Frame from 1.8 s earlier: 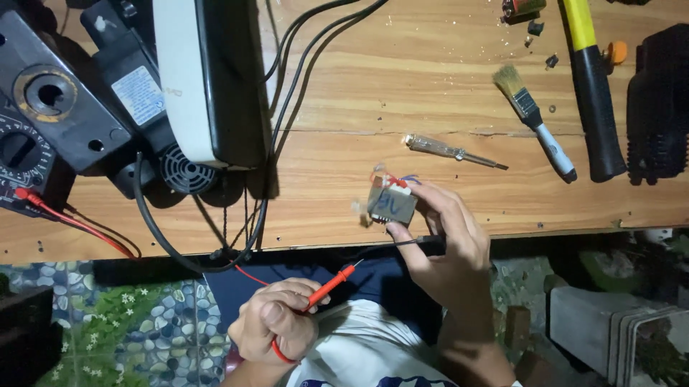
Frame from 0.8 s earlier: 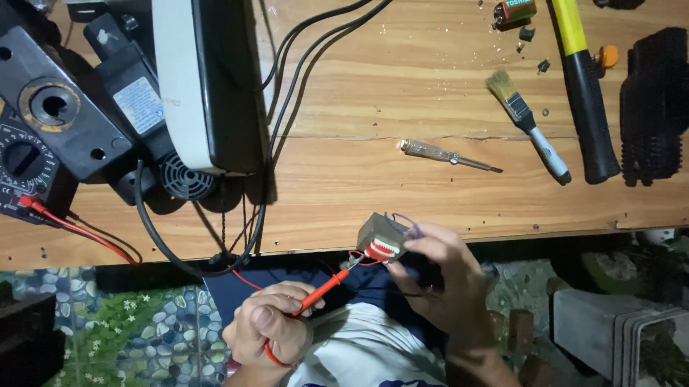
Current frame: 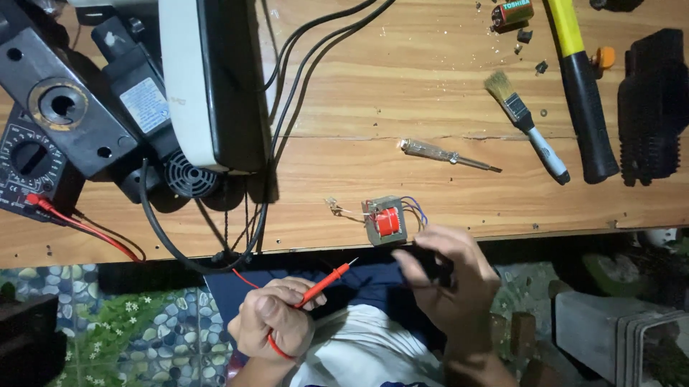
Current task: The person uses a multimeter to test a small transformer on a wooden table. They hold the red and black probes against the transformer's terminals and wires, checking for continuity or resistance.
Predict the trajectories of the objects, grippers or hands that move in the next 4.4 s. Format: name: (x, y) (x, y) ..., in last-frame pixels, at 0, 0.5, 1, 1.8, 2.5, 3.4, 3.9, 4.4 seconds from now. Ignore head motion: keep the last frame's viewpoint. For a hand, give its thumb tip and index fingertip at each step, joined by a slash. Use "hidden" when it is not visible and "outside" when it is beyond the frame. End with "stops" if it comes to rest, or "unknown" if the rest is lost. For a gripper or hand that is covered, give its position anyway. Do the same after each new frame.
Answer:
red multimeter probe: (325, 283) (335, 261) (337, 259) (343, 259) (344, 256) (344, 256) (333, 258) (351, 248)
black multimeter probe: (439, 269) (447, 281) (433, 255) (435, 255) (417, 237) (414, 239) (416, 246) (418, 253)
left hand: (265, 298)/(296, 302) (284, 276)/(312, 273) (283, 271)/(314, 274) (286, 271)/(315, 271) (285, 266)/(318, 269) (290, 263)/(320, 268) (273, 272)/(307, 270) (312, 278)/(325, 272)
right hand: (401, 253)/(422, 241) (478, 300)/(463, 282) (484, 270)/(456, 266) (484, 271)/(459, 274) (441, 246)/(429, 243) (437, 247)/(425, 243) (449, 258)/(437, 258) (447, 270)/(432, 269)

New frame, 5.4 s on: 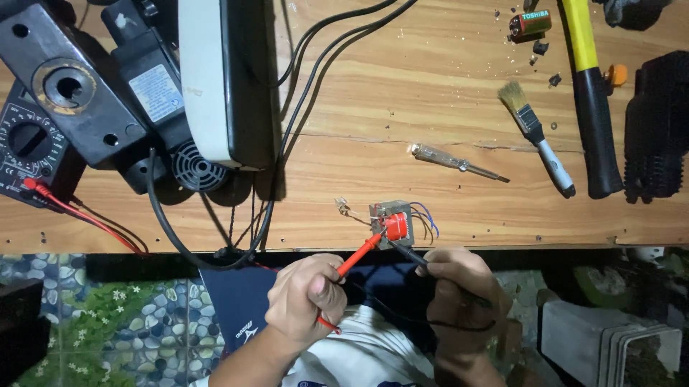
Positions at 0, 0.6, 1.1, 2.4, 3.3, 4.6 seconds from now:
red multimeter probe: (358, 255) (361, 251) (360, 254) (350, 242) (352, 245) (350, 254)
left hand: (319, 280)/(329, 275) (323, 274)/(333, 270) (325, 277)/(334, 275) (295, 242)/(319, 258) (298, 248)/(321, 261) (297, 249)/(319, 268)
right hand: (442, 280)/(427, 275) (441, 272)/(423, 273) (442, 272)/(425, 273) (446, 277)/(430, 270) (447, 274)/(432, 267) (432, 260)/(428, 259)

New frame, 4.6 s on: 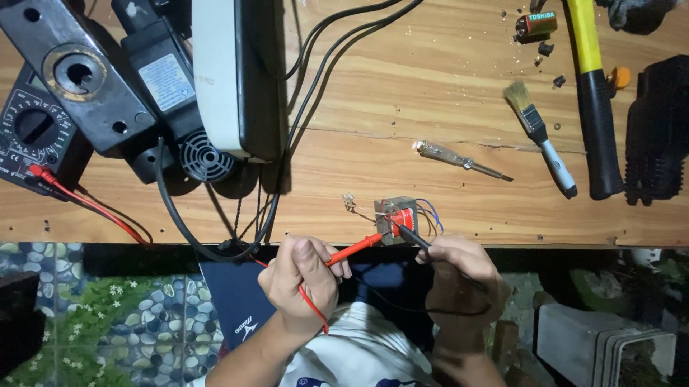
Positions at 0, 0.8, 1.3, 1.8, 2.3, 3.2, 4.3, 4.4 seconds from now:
red multimeter probe: (354, 248) (346, 243) (351, 235) (353, 236) (354, 238) (352, 246) (351, 233) (352, 235)
left hand: (303, 242)/(324, 262) (290, 244)/(317, 258) (301, 231)/(322, 249) (300, 229)/(320, 251) (301, 231)/(323, 252) (300, 237)/(322, 261) (298, 223)/(321, 246) (298, 225)/(322, 249)
right hand: (437, 255)/(432, 255) (458, 273)/(444, 268) (448, 260)/(436, 269) (454, 260)/(437, 270) (449, 266)/(435, 268) (442, 256)/(433, 255) (451, 267)/(439, 268) (451, 264)/(436, 269)

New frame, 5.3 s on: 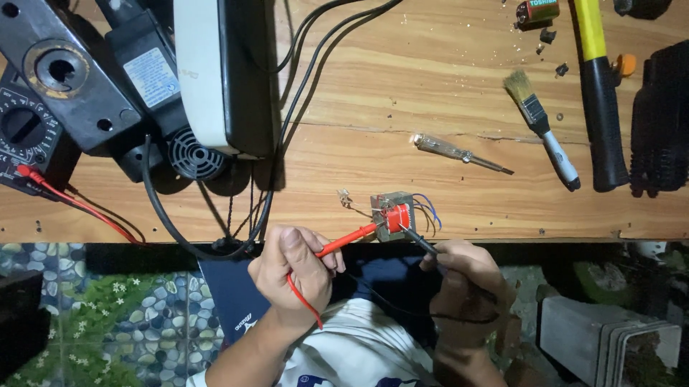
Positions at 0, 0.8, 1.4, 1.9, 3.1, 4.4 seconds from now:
small transformer with red coil: (393, 216) (393, 216) (393, 216) (393, 216) (393, 216) (354, 201)
red multimeter probe: (348, 239) (352, 245) (349, 247) (346, 244) (351, 246) (320, 265)
black multimeter probe: (426, 246) (422, 240) (421, 239) (422, 250) (431, 253) (387, 220)
left hand: (292, 230)/(316, 252) (297, 234)/(322, 258) (292, 241)/(315, 261) (287, 241)/(315, 257) (295, 260)/(318, 264) (254, 275)/(289, 282)
right hand: (453, 260)/(439, 263) (442, 250)/(431, 256) (441, 248)/(431, 257) (454, 276)/(438, 267) (472, 279)/(450, 272) (349, 237)/(380, 192)

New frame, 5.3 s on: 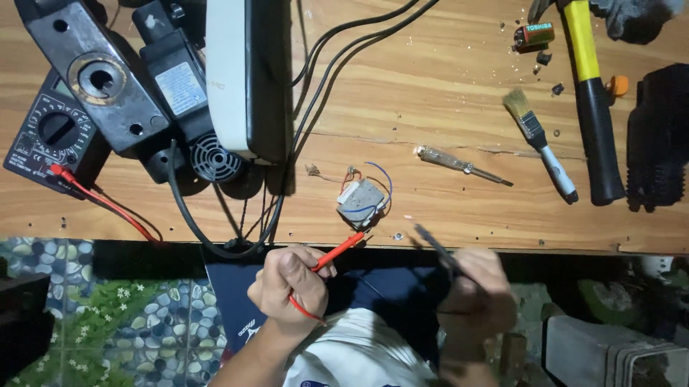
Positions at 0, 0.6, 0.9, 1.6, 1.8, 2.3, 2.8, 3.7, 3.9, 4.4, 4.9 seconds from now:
red multimeter probe: (338, 250) (340, 245) (341, 244) (339, 248) (339, 247) (354, 251) (347, 247) stops
black multimeter probe: (437, 246) (409, 235) stops
left hand: (287, 255)/(312, 263) (291, 257)/(313, 259) (293, 257)/(315, 257) (293, 266)/(313, 266) (295, 266)/(313, 266) (318, 272)/(329, 274) (308, 268)/(321, 271) (308, 264)/(322, 267) stops
right hand: (462, 283)/(459, 265) (439, 261)/(431, 245) stops

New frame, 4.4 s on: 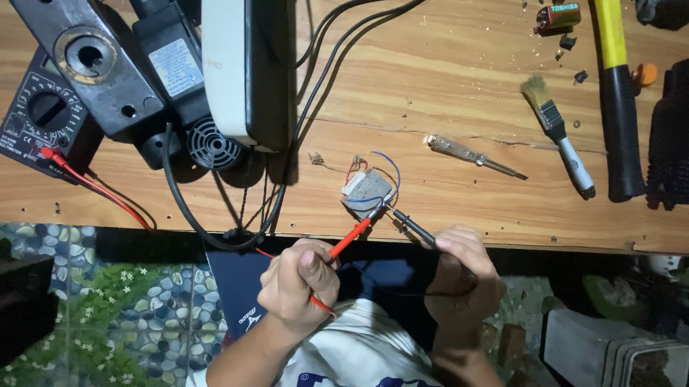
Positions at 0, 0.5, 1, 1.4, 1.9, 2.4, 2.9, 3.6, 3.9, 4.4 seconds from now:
red multimeter probe: (350, 238) (352, 238) (359, 230) (360, 227) (360, 228) (359, 230) (344, 239) stops
left hand: (307, 254)/(323, 260) (307, 255)/(322, 260) (317, 249)/(331, 253) (320, 246)/(334, 248) (320, 248)/(332, 251) (318, 251)/(330, 251) (299, 260)/(314, 258) (305, 255)/(322, 259) stops
right hand: (448, 253)/(441, 245) (447, 255)/(442, 245) (444, 269)/(437, 258) (437, 269)/(431, 254) (437, 270)/(431, 253) (440, 272)/(433, 256) (452, 249)/(444, 246) (448, 248)/(440, 247) stops

